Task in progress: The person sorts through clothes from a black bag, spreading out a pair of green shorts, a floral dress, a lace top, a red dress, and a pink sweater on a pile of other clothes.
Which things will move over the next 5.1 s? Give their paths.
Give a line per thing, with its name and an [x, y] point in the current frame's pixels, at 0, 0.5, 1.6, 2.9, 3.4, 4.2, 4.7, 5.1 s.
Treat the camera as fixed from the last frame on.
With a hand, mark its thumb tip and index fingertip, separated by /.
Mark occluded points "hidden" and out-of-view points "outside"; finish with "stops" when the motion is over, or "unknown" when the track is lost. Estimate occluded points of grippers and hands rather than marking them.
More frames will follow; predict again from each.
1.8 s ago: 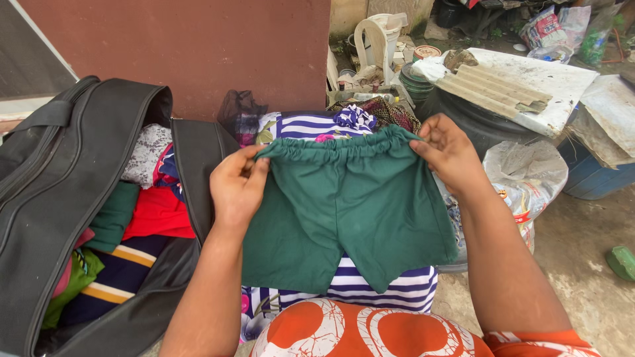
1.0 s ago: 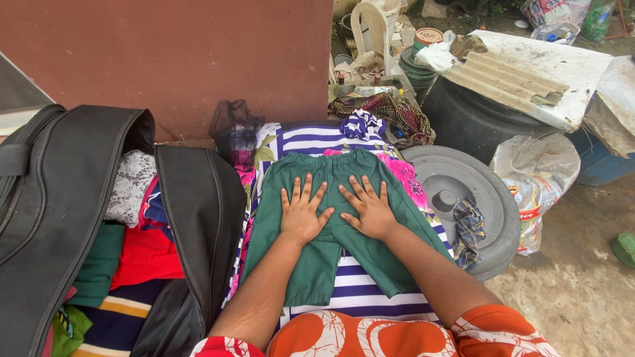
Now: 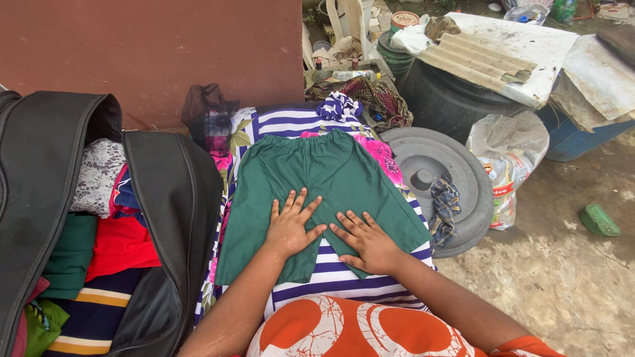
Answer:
green shorts: [69, 254] [69, 254] [69, 254] hidden [128, 300] [252, 309] [335, 329] outside
left hand: [326, 227]/[320, 197] [310, 264]/[300, 235] [292, 347]/[282, 296] [62, 279]/[48, 266] [174, 338]/[171, 339] [179, 335]/[210, 301] [275, 348]/[256, 305] [274, 354]/[267, 304]
right hand: [340, 260]/[334, 225] [374, 268]/[373, 232] [380, 259]/[379, 229] [190, 331]/[167, 303] [198, 294]/[196, 294] [295, 304]/[268, 289] [347, 297]/[323, 299] [392, 281]/[369, 293]

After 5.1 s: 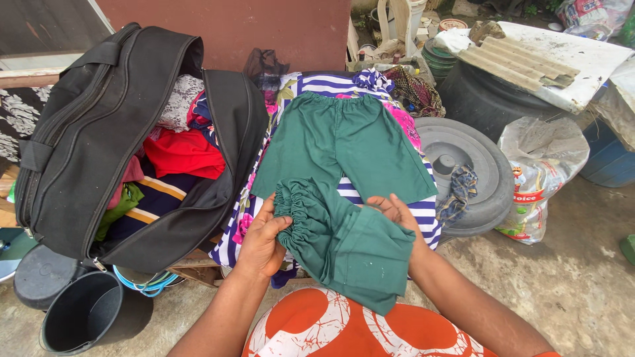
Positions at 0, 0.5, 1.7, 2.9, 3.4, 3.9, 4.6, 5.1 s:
green shorts: [345, 243] [354, 241] [376, 245] [384, 235] [375, 222] [369, 165] [349, 156] [341, 159]
left hand: [288, 219]/[288, 189] [351, 232]/[342, 199] [329, 227]/[329, 212] [316, 223]/[310, 209] [304, 204]/[300, 190] [288, 117]/[286, 104] [302, 89]/[299, 83] [328, 129]/[317, 102]
right hand: [388, 197]/[368, 204] [382, 256]/[379, 223] [430, 215]/[428, 201] [449, 208]/[443, 188] [449, 189]/[445, 173] [452, 121]/[452, 106] [400, 101]/[401, 94] [345, 138]/[349, 111]

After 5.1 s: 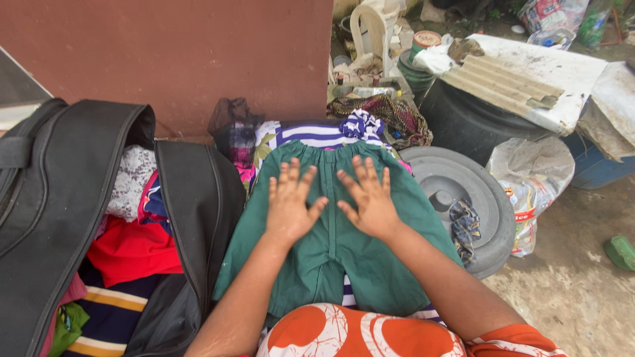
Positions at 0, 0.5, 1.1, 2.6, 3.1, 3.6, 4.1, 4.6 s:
left hand: [320, 197]/[304, 165] [330, 223]/[325, 196] [343, 237]/[351, 216] [290, 308]/[286, 287] [320, 298]/[308, 255] [395, 289]/[399, 255] [394, 296]/[393, 264] [345, 356]/[342, 324]
right hand: [341, 205]/[343, 173] [341, 241]/[341, 210] [380, 280]/[378, 244] [356, 302]/[351, 298] [370, 280]/[368, 254] [407, 268]/[418, 235] [468, 288]/[459, 274] [498, 272]/[452, 271]

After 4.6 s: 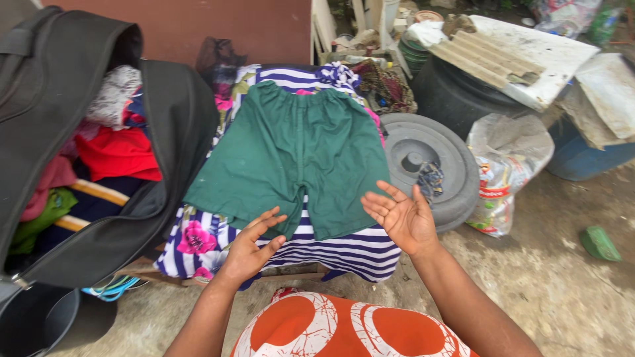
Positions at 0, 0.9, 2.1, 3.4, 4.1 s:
navy floral dress with maroon velvet panel: [135, 112] [135, 112] [132, 127] [141, 157] [256, 175]
left hand: [284, 242]/[285, 220] [108, 209]/[107, 192] [136, 157]/[136, 139] [173, 217]/[171, 177] [203, 246]/[191, 204]
right hand: [416, 187]/[381, 187] [214, 197]/[210, 200] [187, 190]/[204, 155] [218, 171]/[211, 170] [343, 181]/[327, 163]

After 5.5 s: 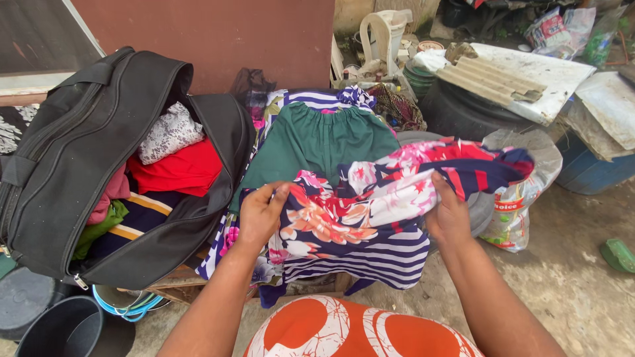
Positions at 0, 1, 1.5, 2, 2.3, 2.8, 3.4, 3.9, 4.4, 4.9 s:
navy floral dress with maroon velvet panel: [372, 203] [320, 213] [321, 209] [326, 211] [325, 214] [325, 210] [321, 204] [322, 206] [319, 212] [338, 220]
left hand: [289, 187]/[293, 186] [287, 189]/[299, 197] [313, 225]/[286, 228] [301, 213]/[290, 223] [275, 197]/[264, 209] [277, 204]/[285, 209] [180, 181]/[165, 159] [137, 187]/[182, 151] [296, 193]/[293, 177] [361, 227]/[367, 198]
right hand: [435, 177]/[432, 169] [308, 225]/[297, 220] [307, 222]/[307, 222] [318, 222]/[313, 226] [332, 218]/[328, 221] [330, 217]/[323, 219] [322, 214]/[318, 215] [318, 217]/[314, 216] [330, 220]/[326, 220] [387, 210]/[381, 200]

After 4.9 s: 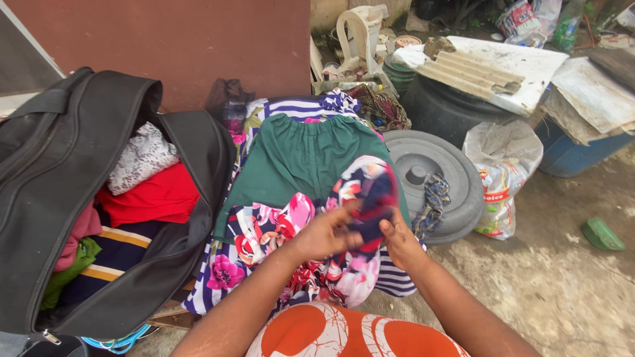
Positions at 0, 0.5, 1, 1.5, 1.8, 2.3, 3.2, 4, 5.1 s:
navy floral dress with maroon velvet panel: [332, 233] [364, 233] [336, 253] [308, 292] [294, 307] [290, 333] [333, 324] [332, 289] [372, 223]
left hand: [358, 241]/[361, 208] [361, 268]/[343, 217] [242, 235]/[251, 222] [233, 259]/[247, 248] [241, 270]/[251, 245] [281, 325]/[290, 294] [260, 302]/[257, 269] [230, 260]/[234, 245] [244, 232]/[204, 200]
right hand: [383, 218]/[376, 206] [431, 206]/[406, 200] [406, 221]/[399, 201] [349, 294]/[340, 245] [300, 354]/[299, 285] [340, 305]/[319, 292] [363, 281]/[345, 277] [431, 239]/[433, 228] [557, 130]/[520, 103]

